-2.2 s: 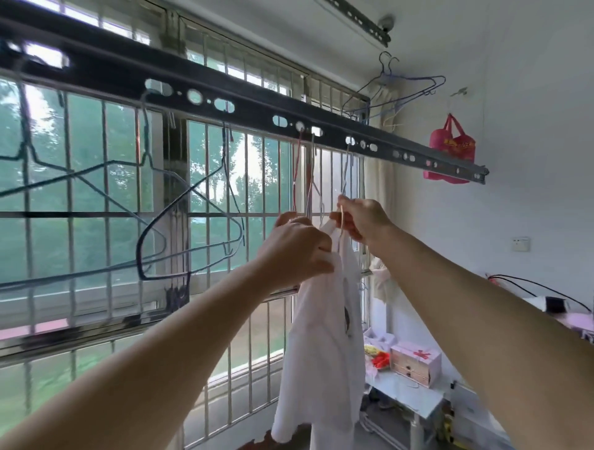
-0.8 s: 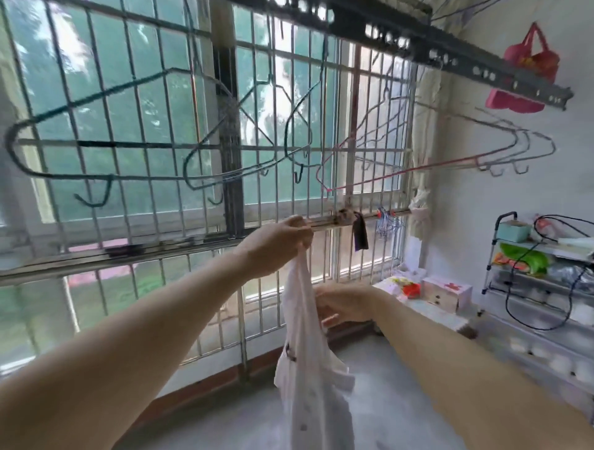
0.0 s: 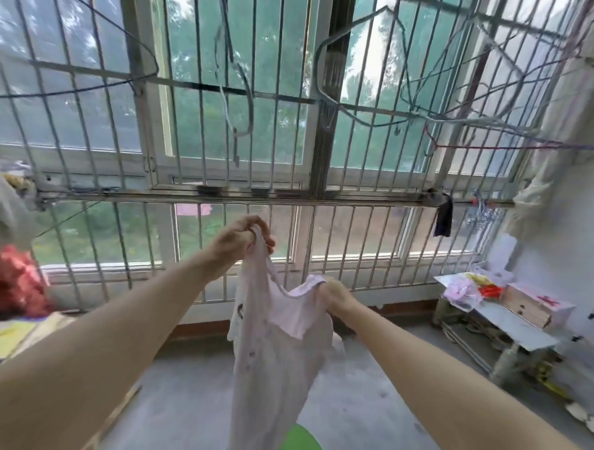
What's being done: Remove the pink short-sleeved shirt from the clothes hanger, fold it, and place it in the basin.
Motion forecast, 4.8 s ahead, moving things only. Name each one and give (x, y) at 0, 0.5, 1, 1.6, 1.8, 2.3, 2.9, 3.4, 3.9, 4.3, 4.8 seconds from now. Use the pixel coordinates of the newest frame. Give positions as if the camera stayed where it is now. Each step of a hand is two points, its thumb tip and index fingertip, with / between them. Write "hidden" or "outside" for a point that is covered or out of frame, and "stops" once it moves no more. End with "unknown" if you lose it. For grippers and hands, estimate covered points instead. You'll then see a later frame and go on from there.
pale pink short-sleeved shirt: (274, 353) (238, 355) (260, 342) (259, 348) (252, 357) (229, 345) (236, 330) (241, 357) (242, 351) (234, 342) (252, 346)
left hand: (253, 235)/(269, 235) (186, 247)/(198, 254) (187, 274)/(200, 271) (210, 259)/(197, 282) (207, 265)/(184, 276) (157, 259)/(166, 261) (155, 251)/(156, 267) (154, 275)/(161, 284) (183, 284)/(171, 290) (191, 276)/(176, 281) (202, 278)/(201, 271)
right hand: (315, 287)/(306, 295) (299, 246)/(296, 268) (307, 247)/(308, 259) (307, 252)/(311, 262) (300, 259)/(301, 263) (298, 267)/(296, 276) (298, 254)/(302, 264) (301, 261)/(300, 272) (301, 262)/(306, 278) (295, 255)/(296, 270) (293, 258)/(289, 262)

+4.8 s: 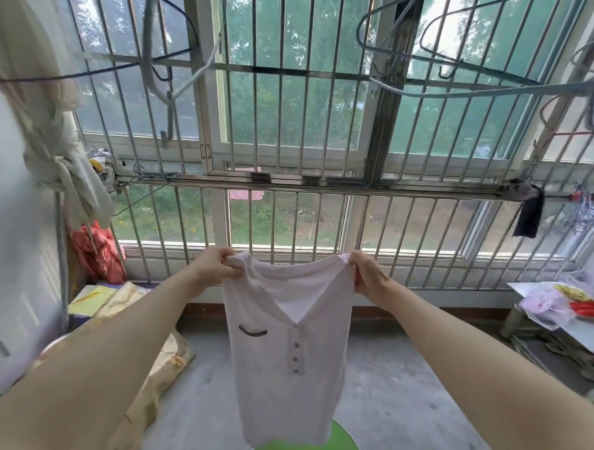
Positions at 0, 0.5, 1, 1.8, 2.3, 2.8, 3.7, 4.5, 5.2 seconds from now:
pale pink short-sleeved shirt: (290, 353) (295, 366) (303, 349) (296, 353) (291, 356) (299, 347) (301, 338) (326, 346) (329, 331)
left hand: (243, 273)/(242, 265) (261, 291)/(273, 284) (304, 268)/(307, 263) (310, 273)/(311, 262) (292, 267)/(292, 257) (279, 251)/(286, 249) (298, 294)/(289, 290) (313, 308)/(308, 308) (296, 308)/(308, 307)
right hand: (341, 260)/(336, 264) (345, 285)/(332, 279) (305, 271)/(301, 255) (307, 273)/(312, 267) (309, 301)/(309, 289) (309, 264)/(309, 262) (305, 255)/(303, 242) (352, 257)/(345, 248) (374, 246)/(364, 244)

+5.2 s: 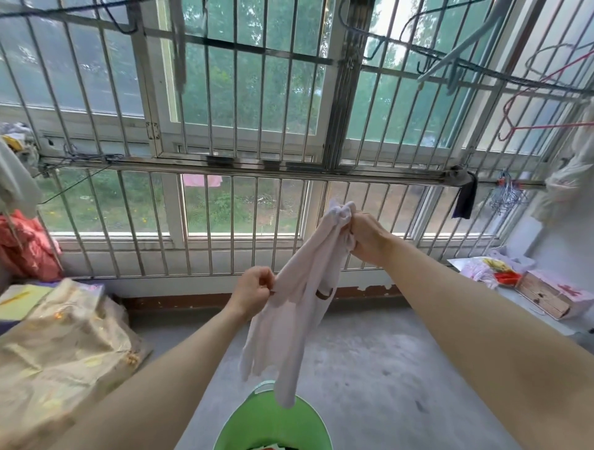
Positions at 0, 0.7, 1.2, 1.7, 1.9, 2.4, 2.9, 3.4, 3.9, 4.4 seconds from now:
pale pink short-sleeved shirt: (292, 311) (302, 316) (325, 299) (312, 315) (304, 323) (299, 345) (287, 343) (293, 359) (288, 361) (281, 349)
left hand: (259, 292)/(272, 290) (268, 293)/(274, 298) (306, 303)/(306, 302) (300, 302)/(301, 302) (314, 298)/(318, 311) (297, 286)/(307, 290) (275, 305)/(268, 300) (283, 328)/(278, 291) (288, 343)/(282, 322) (268, 326)/(273, 319)
right hand: (335, 227)/(325, 225) (321, 209)/(319, 209) (345, 209)/(342, 207) (354, 216)/(355, 210) (351, 219)/(353, 216) (321, 276)/(296, 307) (307, 299)/(298, 282) (310, 322)/(302, 305) (301, 331)/(298, 319) (290, 354)/(291, 312)

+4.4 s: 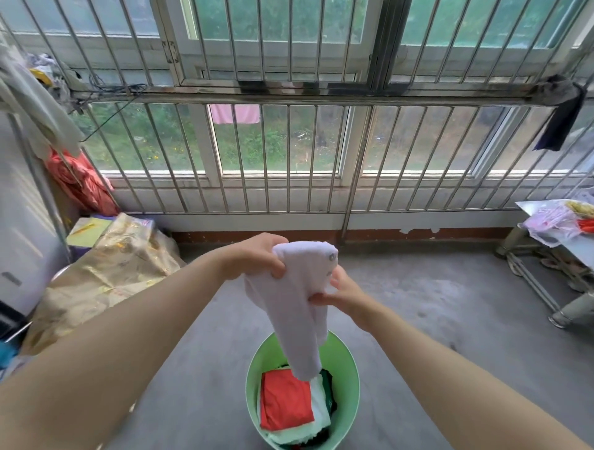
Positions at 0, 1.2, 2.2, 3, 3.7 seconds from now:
pale pink short-sleeved shirt: (297, 297) (302, 334) (290, 351) (288, 397) (287, 398)
left hand: (280, 273)/(288, 266) (291, 308)/(284, 293) (274, 363)/(280, 342) (274, 386)/(271, 373) (287, 421)/(284, 382)
right hand: (307, 302)/(313, 258) (321, 307)/(317, 310) (304, 360)/(302, 352) (300, 394)/(302, 376) (293, 413)/(297, 392)

